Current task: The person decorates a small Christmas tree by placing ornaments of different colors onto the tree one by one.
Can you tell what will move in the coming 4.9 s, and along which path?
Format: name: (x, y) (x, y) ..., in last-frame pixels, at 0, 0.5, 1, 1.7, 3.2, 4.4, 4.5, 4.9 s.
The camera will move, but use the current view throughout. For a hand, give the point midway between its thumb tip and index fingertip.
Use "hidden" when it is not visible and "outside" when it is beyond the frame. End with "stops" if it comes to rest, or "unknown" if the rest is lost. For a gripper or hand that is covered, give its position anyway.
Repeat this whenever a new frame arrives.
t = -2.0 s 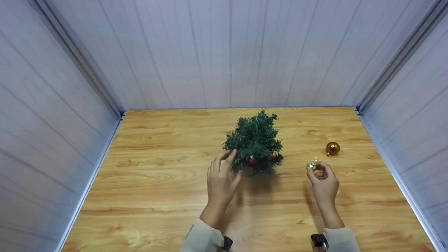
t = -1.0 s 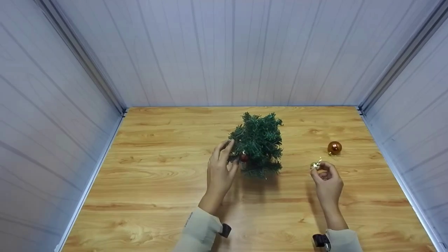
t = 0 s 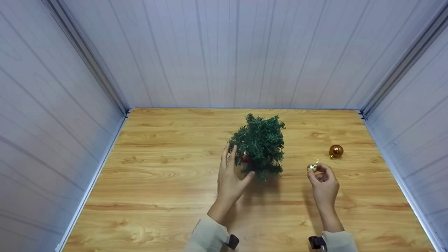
small pale gold bell ornament: (311, 168) (309, 166) (305, 165) (300, 165) (291, 164) (286, 166) stops
left hand: (243, 157) (238, 152) (235, 146) (234, 142) (234, 157) (233, 165) (234, 166) (244, 167)
right hand: (309, 166) (306, 166) (303, 164) (298, 163) (286, 164) (281, 165) (280, 165) (278, 165)

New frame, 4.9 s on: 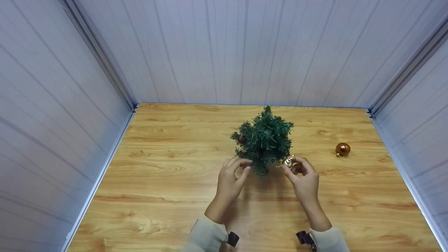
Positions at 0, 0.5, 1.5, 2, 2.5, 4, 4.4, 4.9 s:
small pale gold bell ornament: (288, 162) (282, 162) (277, 166) (270, 172) (267, 175) (270, 172) stops
left hand: (249, 162) (263, 163) (263, 159) (267, 158) (268, 161) (264, 155) stops
right hand: (283, 161) (278, 161) (273, 165) (267, 171) (271, 168) (271, 157) stops

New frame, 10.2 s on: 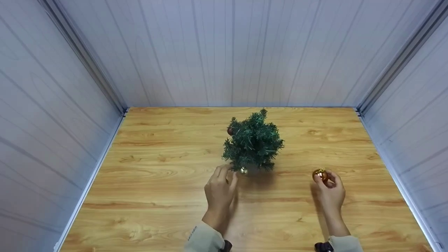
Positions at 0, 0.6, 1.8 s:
small pale gold bell ornament: hidden (238, 167) (229, 159)

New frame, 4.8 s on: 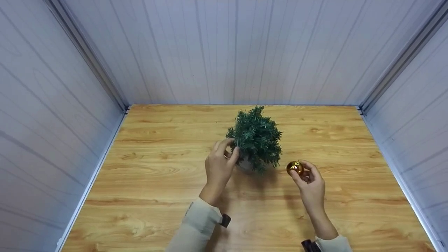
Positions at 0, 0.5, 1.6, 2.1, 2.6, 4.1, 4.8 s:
shiny orange-gold ball ornament: (295, 169) (290, 168) (279, 163) (275, 164) (273, 165) (274, 166) (268, 164)
left hand: (234, 142) (232, 140) (250, 156) (264, 164) (262, 165) (265, 152) (264, 148)
right hand: (293, 165) (288, 164) (277, 160) (271, 160) (269, 162) (268, 161) (267, 149)

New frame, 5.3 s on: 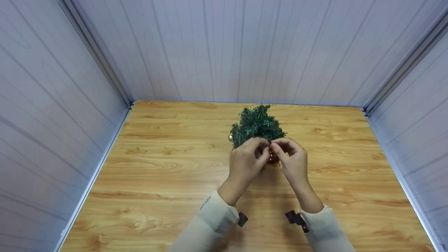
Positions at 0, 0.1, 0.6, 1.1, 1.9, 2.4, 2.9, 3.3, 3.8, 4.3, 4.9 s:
shiny orange-gold ball ornament: (272, 158) (272, 158) (271, 158) (267, 157) (267, 159) (265, 162) (264, 163) (261, 162) (261, 162) (251, 161) (239, 157)
left hand: (264, 144) (264, 144) (261, 139) (259, 136) (257, 139) (259, 141) (257, 142) (243, 140) (246, 143) (242, 137) (235, 130)
right hand: (270, 142) (270, 141) (271, 139) (269, 136) (267, 140) (267, 144) (266, 145) (276, 143) (278, 136) (277, 142) (280, 138)

